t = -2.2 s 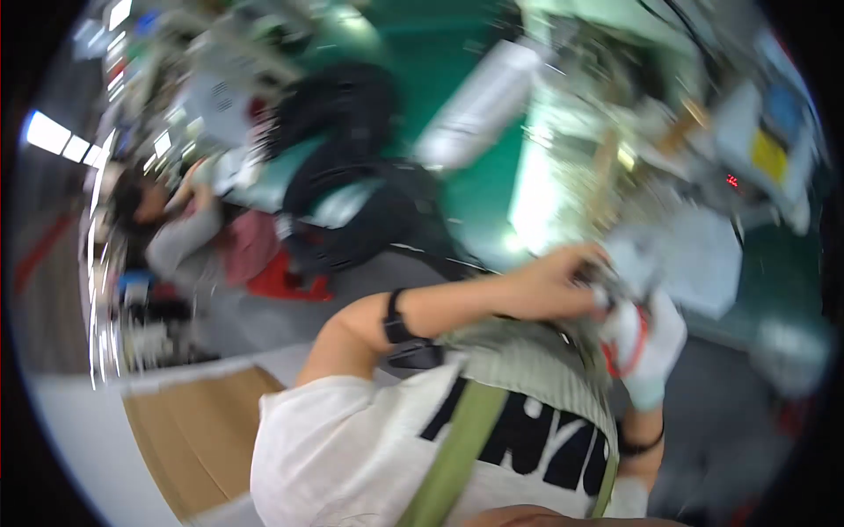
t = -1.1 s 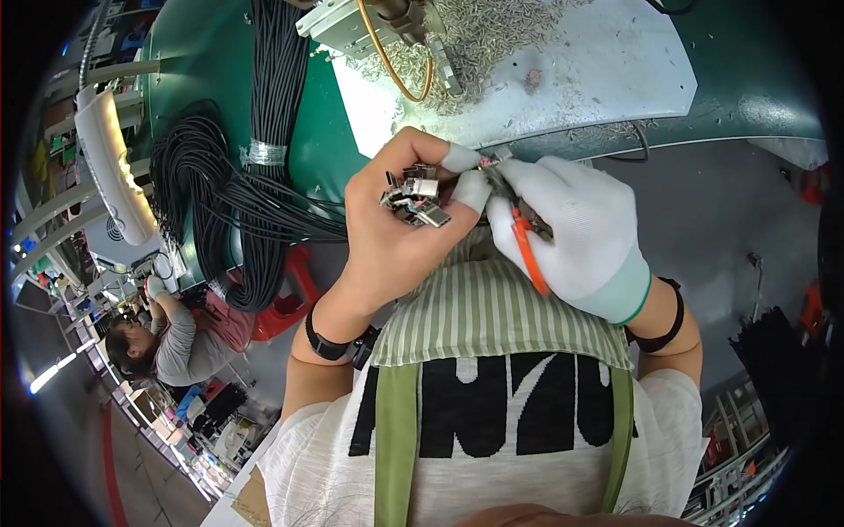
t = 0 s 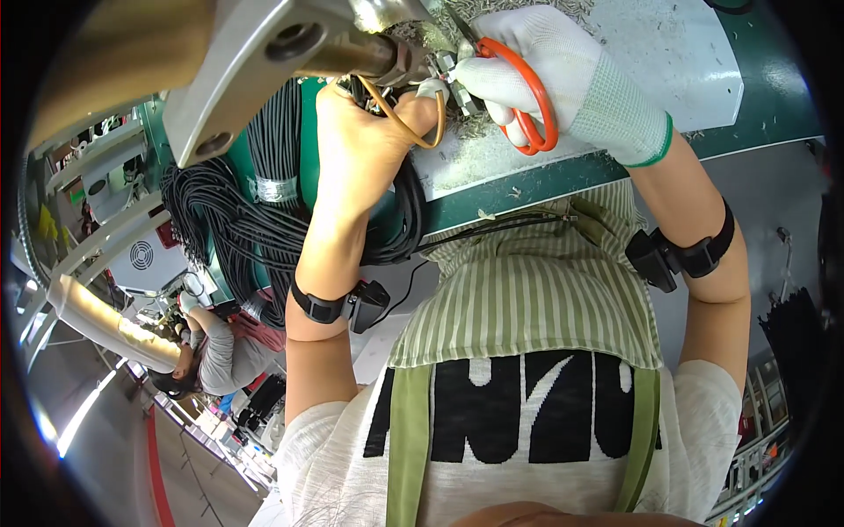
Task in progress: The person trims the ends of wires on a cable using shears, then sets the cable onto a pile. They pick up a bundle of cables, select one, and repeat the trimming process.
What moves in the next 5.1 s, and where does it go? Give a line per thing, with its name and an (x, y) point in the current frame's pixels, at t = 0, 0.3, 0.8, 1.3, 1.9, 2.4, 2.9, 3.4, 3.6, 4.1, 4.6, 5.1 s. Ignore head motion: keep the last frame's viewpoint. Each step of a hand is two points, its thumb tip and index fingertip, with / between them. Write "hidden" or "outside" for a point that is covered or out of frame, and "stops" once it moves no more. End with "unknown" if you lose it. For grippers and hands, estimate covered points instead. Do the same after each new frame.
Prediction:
orange-handled shears: (512, 79) (508, 79) (501, 81) (585, 192) (470, 232) (491, 231) (467, 263) (476, 266) (464, 260) (538, 183) (465, 109) (464, 114)
bundle of black cables with metal connectors: (274, 231) (269, 235) (266, 245) (275, 276) (285, 277) (289, 277) (288, 285) (287, 283) (290, 280) (283, 275) (258, 268) (261, 265)
left hand: (435, 98)/(430, 85) (429, 100)/(423, 83) (426, 101)/(418, 95) (389, 227)/(398, 196) (445, 267)/(428, 171) (441, 250)/(426, 197) (429, 236)/(401, 221) (423, 246)/(402, 223) (426, 227)/(410, 217) (392, 163)/(387, 165) (401, 124)/(393, 125) (393, 143)/(390, 123)
right hand: (455, 72)/(480, 90) (454, 75)/(477, 96) (446, 77)/(467, 102) (537, 182)/(545, 139) (439, 235)/(453, 212) (445, 229)/(456, 235) (464, 235)/(456, 209) (453, 260)/(457, 245) (456, 228)/(463, 215) (489, 173)/(495, 189) (411, 105)/(443, 122) (413, 124)/(442, 132)

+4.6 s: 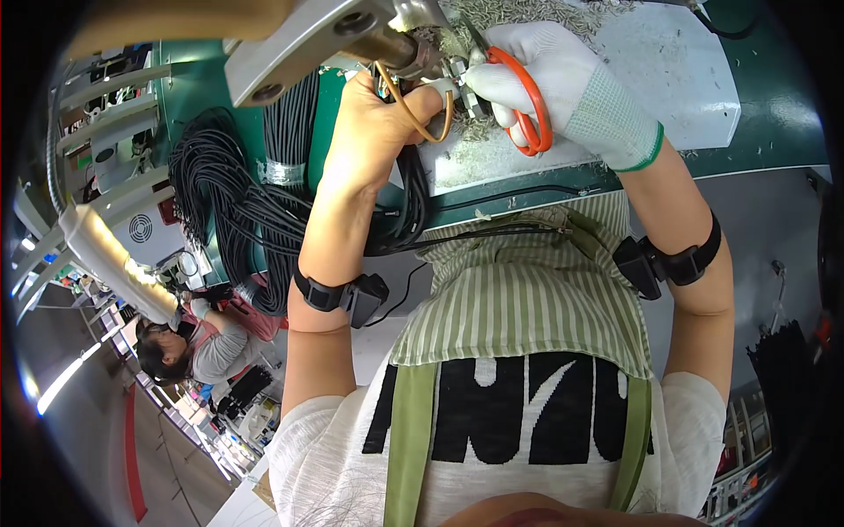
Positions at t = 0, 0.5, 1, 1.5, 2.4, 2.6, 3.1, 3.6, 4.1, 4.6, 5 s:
orange-handled shears: (513, 82) (513, 85) (522, 71) (549, 218) (620, 222) (624, 247) (594, 240) (571, 241) (558, 242) (531, 229) (588, 186)
bundle of black cables with metal connectors: (274, 221) (278, 219) (283, 218) (304, 239) (333, 243) (343, 242) (330, 243) (316, 235) (318, 239) (314, 237) (306, 233)
left hand: (444, 93)/(436, 92) (433, 111)/(432, 91) (441, 89)/(440, 90) (491, 224)/(499, 204) (511, 204)/(525, 178) (529, 225)/(547, 197) (522, 248)/(532, 212) (491, 204)/(477, 180) (498, 208)/(482, 172) (487, 198)/(472, 174) (440, 144)/(441, 144)
right hand: (464, 70)/(489, 93) (466, 86)/(488, 101) (472, 70)/(495, 88) (527, 183)/(550, 173) (589, 217)/(584, 236) (600, 235)/(601, 243) (570, 238)/(577, 232) (554, 203)/(560, 171) (517, 237)/(538, 232) (521, 205)/(531, 191) (547, 170)/(551, 178)

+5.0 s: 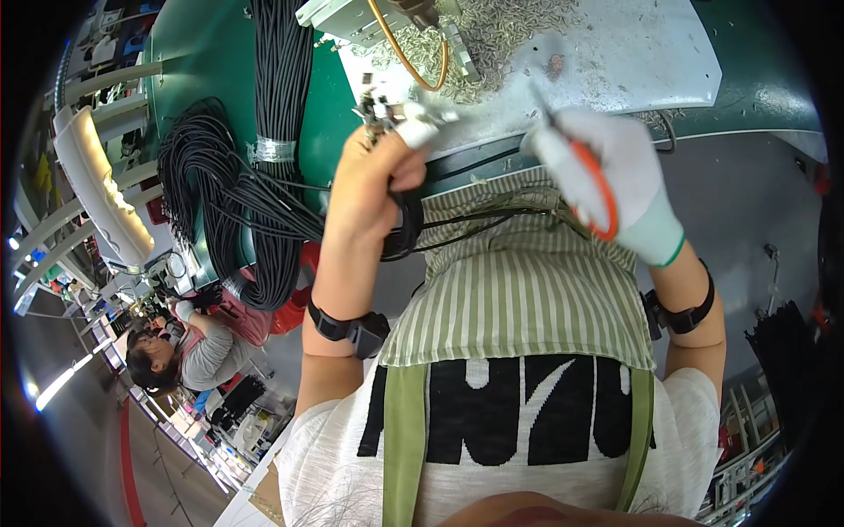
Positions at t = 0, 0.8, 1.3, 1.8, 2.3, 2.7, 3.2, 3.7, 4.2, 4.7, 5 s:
orange-handled shears: (583, 161) (506, 67) (488, 214) (575, 186) (513, 207) (527, 219) (566, 68) (521, 63) (522, 50) (521, 45) (542, 58)
bundle of black cables with metal connectors: (290, 215) (253, 196) (284, 211) (278, 216) (284, 217) (288, 209) (274, 204) (272, 196) (275, 197) (272, 198) (275, 205)
left hand: (430, 125)/(431, 126) (427, 78)/(424, 74) (439, 187)/(431, 163) (448, 169)/(428, 152) (468, 170)/(442, 148) (476, 170)/(465, 143) (429, 67)/(424, 77) (442, 78)/(429, 56) (437, 75)/(425, 53) (432, 73)/(429, 59) (429, 97)/(428, 95)
right hand: (540, 144)/(545, 156) (461, 57)/(479, 83) (490, 194)/(473, 157) (513, 203)/(515, 145) (519, 182)/(509, 139) (518, 188)/(514, 158) (519, 32)/(534, 56) (470, 49)/(485, 74) (471, 42)/(490, 70) (469, 33)/(495, 68) (499, 53)/(509, 75)

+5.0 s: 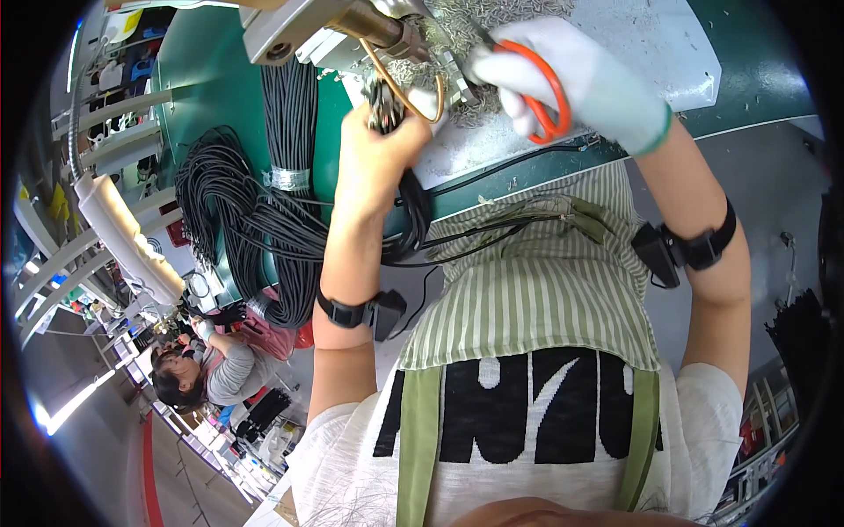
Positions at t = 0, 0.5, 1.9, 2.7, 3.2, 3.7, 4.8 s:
orange-handled shears: (527, 74) (532, 222) (567, 183) (529, 216) (543, 223) (522, 219) (505, 73)
bundle of black cables with metal connectors: (293, 231) (304, 238) (312, 241) (311, 238) (311, 236) (309, 240) (275, 220)
left hand: (427, 119)/(426, 116) (445, 205)/(416, 171) (489, 212)/(480, 166) (476, 197)/(469, 170) (481, 184)/(464, 156) (474, 175)/(460, 149) (422, 89)/(415, 92)
right hand: (486, 75)/(498, 93) (492, 217)/(512, 216) (532, 170)/(530, 185) (513, 185)/(514, 158) (530, 212)/(540, 194) (510, 196)/(513, 176) (454, 68)/(474, 92)

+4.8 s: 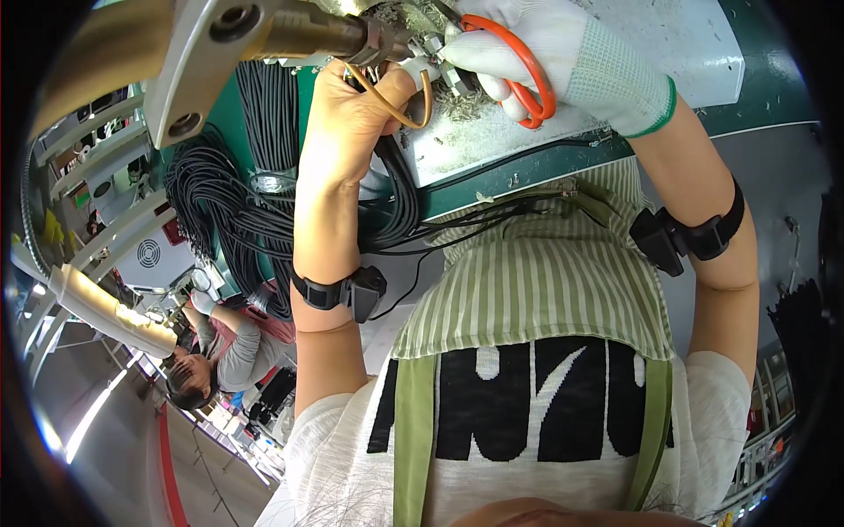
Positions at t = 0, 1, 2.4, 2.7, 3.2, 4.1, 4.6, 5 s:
orange-handled shears: (508, 53) (502, 49) (559, 173) (531, 222) (522, 220) (503, 45) (506, 52) (507, 52)
bundle of black cables with metal connectors: (266, 227) (278, 231) (296, 251) (293, 254) (296, 246) (274, 233) (281, 233) (281, 232)
left hand: (414, 70)/(406, 74) (411, 69)/(412, 78) (476, 189)/(462, 162) (472, 181)/(451, 164) (463, 182)/(441, 169) (418, 63)/(410, 67) (432, 76)/(423, 63) (426, 73)/(421, 62)
right hand: (448, 48)/(472, 74) (458, 66)/(472, 74) (528, 176)/(530, 161) (520, 203)/(521, 185) (502, 198)/(518, 183) (453, 42)/(484, 60) (454, 49)/(484, 73) (454, 50)/(486, 80)

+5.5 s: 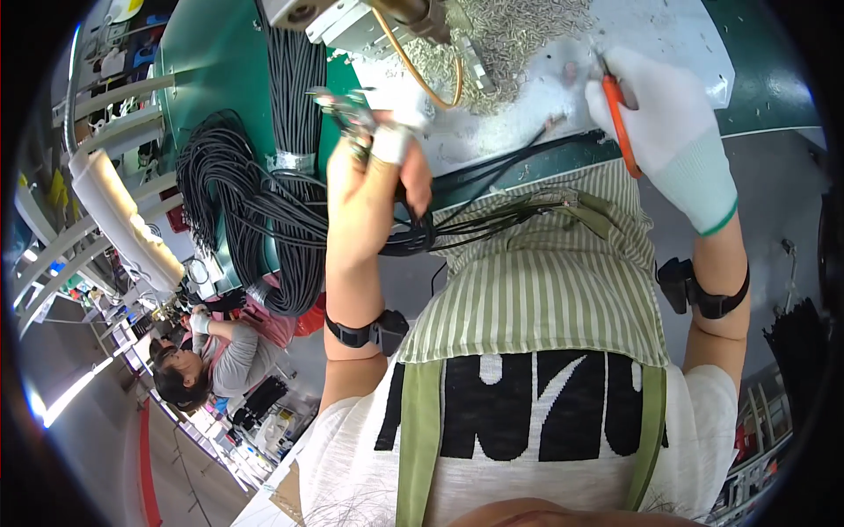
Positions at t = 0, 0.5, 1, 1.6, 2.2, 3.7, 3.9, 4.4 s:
orange-handled shears: (615, 105) (610, 194) (603, 176) (548, 205) (549, 202) (510, 65) (509, 61) (531, 173)
bundle of black cables with metal connectors: (295, 216) (323, 217) (325, 209) (317, 219) (315, 221) (283, 212) (283, 215) (295, 221)
left hand: (404, 129)/(417, 133) (512, 194)/(508, 158) (519, 162)/(513, 137) (494, 153)/(477, 134) (488, 151)/(477, 138) (437, 86)/(435, 71) (432, 81)/(436, 80) (482, 208)/(489, 188)
right hand: (566, 94)/(573, 86) (567, 195)/(573, 211) (586, 169)/(601, 145) (519, 205)/(534, 183) (521, 188)/(519, 172) (466, 61)/(479, 89) (464, 57)/(486, 83) (507, 147)/(521, 140)

